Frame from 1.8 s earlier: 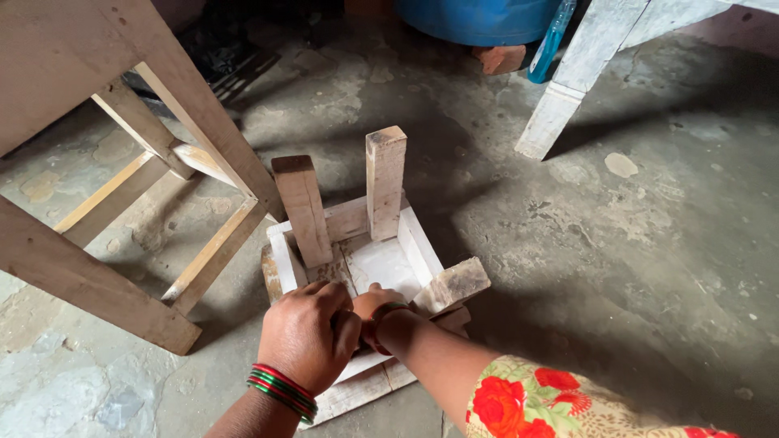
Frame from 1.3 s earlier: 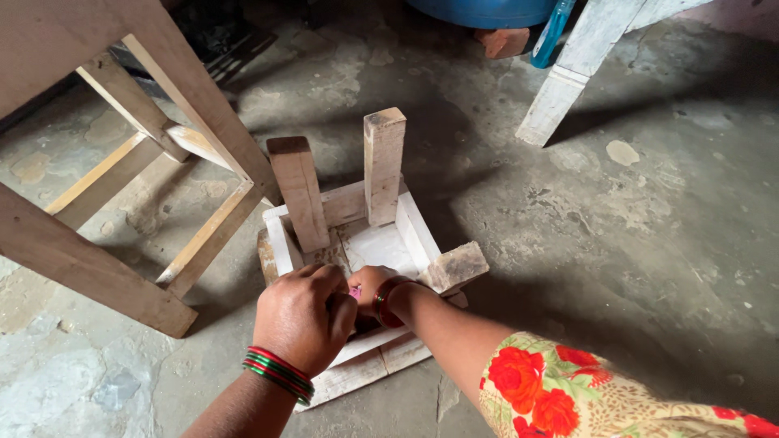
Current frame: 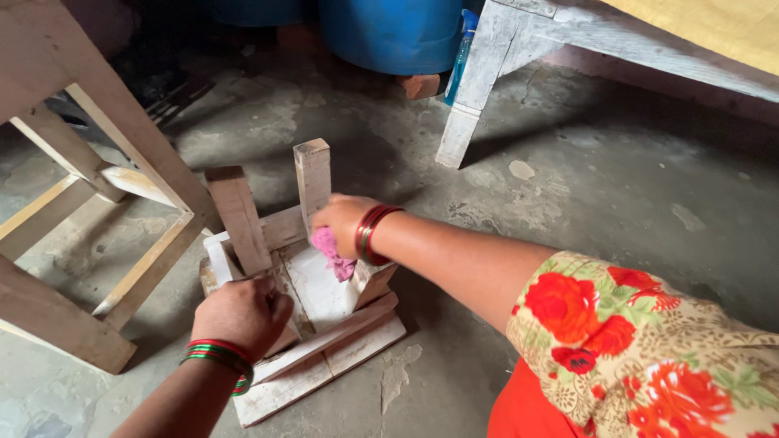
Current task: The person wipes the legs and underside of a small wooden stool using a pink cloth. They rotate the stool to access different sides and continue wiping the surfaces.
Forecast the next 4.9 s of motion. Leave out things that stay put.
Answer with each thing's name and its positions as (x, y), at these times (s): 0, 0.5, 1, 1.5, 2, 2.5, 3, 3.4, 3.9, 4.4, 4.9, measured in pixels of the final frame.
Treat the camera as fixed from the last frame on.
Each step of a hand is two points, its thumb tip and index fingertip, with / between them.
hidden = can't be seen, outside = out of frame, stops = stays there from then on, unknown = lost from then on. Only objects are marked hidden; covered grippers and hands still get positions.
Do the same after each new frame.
small white wooden stool: (304, 287) (291, 301) (293, 295) (302, 280) (301, 281) (295, 280) (289, 276) (287, 270) (279, 274) stops
pink cloth: (330, 249) (316, 297) (307, 266) (318, 322) (336, 278) (301, 303) (273, 291) (274, 324) (289, 313) (298, 313) (286, 307)
left hand: (284, 297)/(271, 303) (216, 318)/(201, 317) (229, 300)/(209, 306) (223, 272)/(215, 279) (220, 272)/(214, 278) (226, 271)/(217, 277) (229, 266)/(218, 275) (230, 262)/(221, 272) (239, 262)/(228, 270) (238, 262)/(229, 269) (238, 256)/(225, 262)
right hand: (336, 247)/(319, 237) (314, 301)/(304, 273) (330, 280)/(307, 271) (328, 319)/(311, 327) (310, 319)/(309, 319) (319, 308)/(302, 301) (282, 303)/(272, 301) (275, 325)/(267, 320) (299, 313)/(286, 318) (294, 308)/(288, 302) (276, 319)/(258, 299)

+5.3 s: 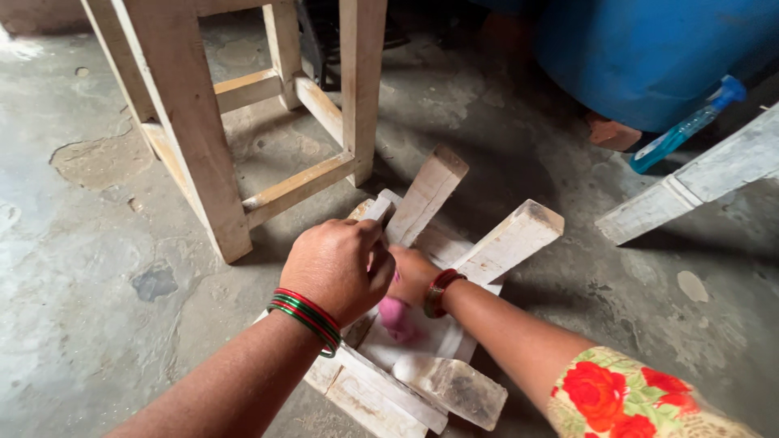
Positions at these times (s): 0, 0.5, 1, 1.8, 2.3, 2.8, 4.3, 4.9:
pink cloth: (394, 315) (395, 333) (385, 321) (400, 332) (405, 330) (389, 279) (399, 284) (387, 289)
left hand: (383, 258)/(370, 258) (383, 258)/(367, 258) (380, 260)/(364, 259) (383, 259)/(364, 262) (385, 260)/(365, 264) (386, 263)/(371, 264) (379, 266)/(364, 273) (385, 268)/(374, 263)
right hand: (375, 291)/(366, 275) (398, 340)/(388, 336) (387, 344)/(384, 319) (394, 347)/(393, 339) (399, 326)/(390, 304) (395, 300)/(378, 274) (407, 292)/(400, 284) (371, 276)/(372, 266)

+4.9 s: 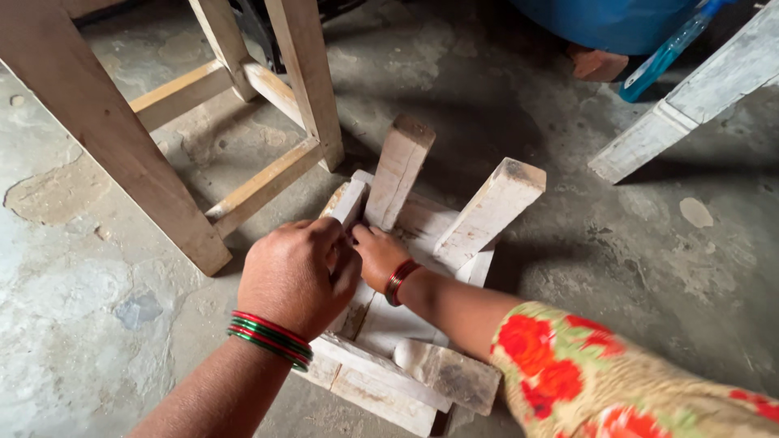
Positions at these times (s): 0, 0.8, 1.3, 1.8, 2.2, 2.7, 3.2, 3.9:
pink cloth: (372, 270) (356, 278) (314, 200) (354, 256) (347, 243) (382, 243) (380, 251) (375, 255)
right hand: (353, 259)/(353, 249) (360, 287)/(357, 274) (325, 233)/(312, 211) (359, 253)/(354, 248) (361, 257)/(360, 256) (400, 246)/(398, 242) (393, 239)/(393, 239) (394, 253)/(390, 247)

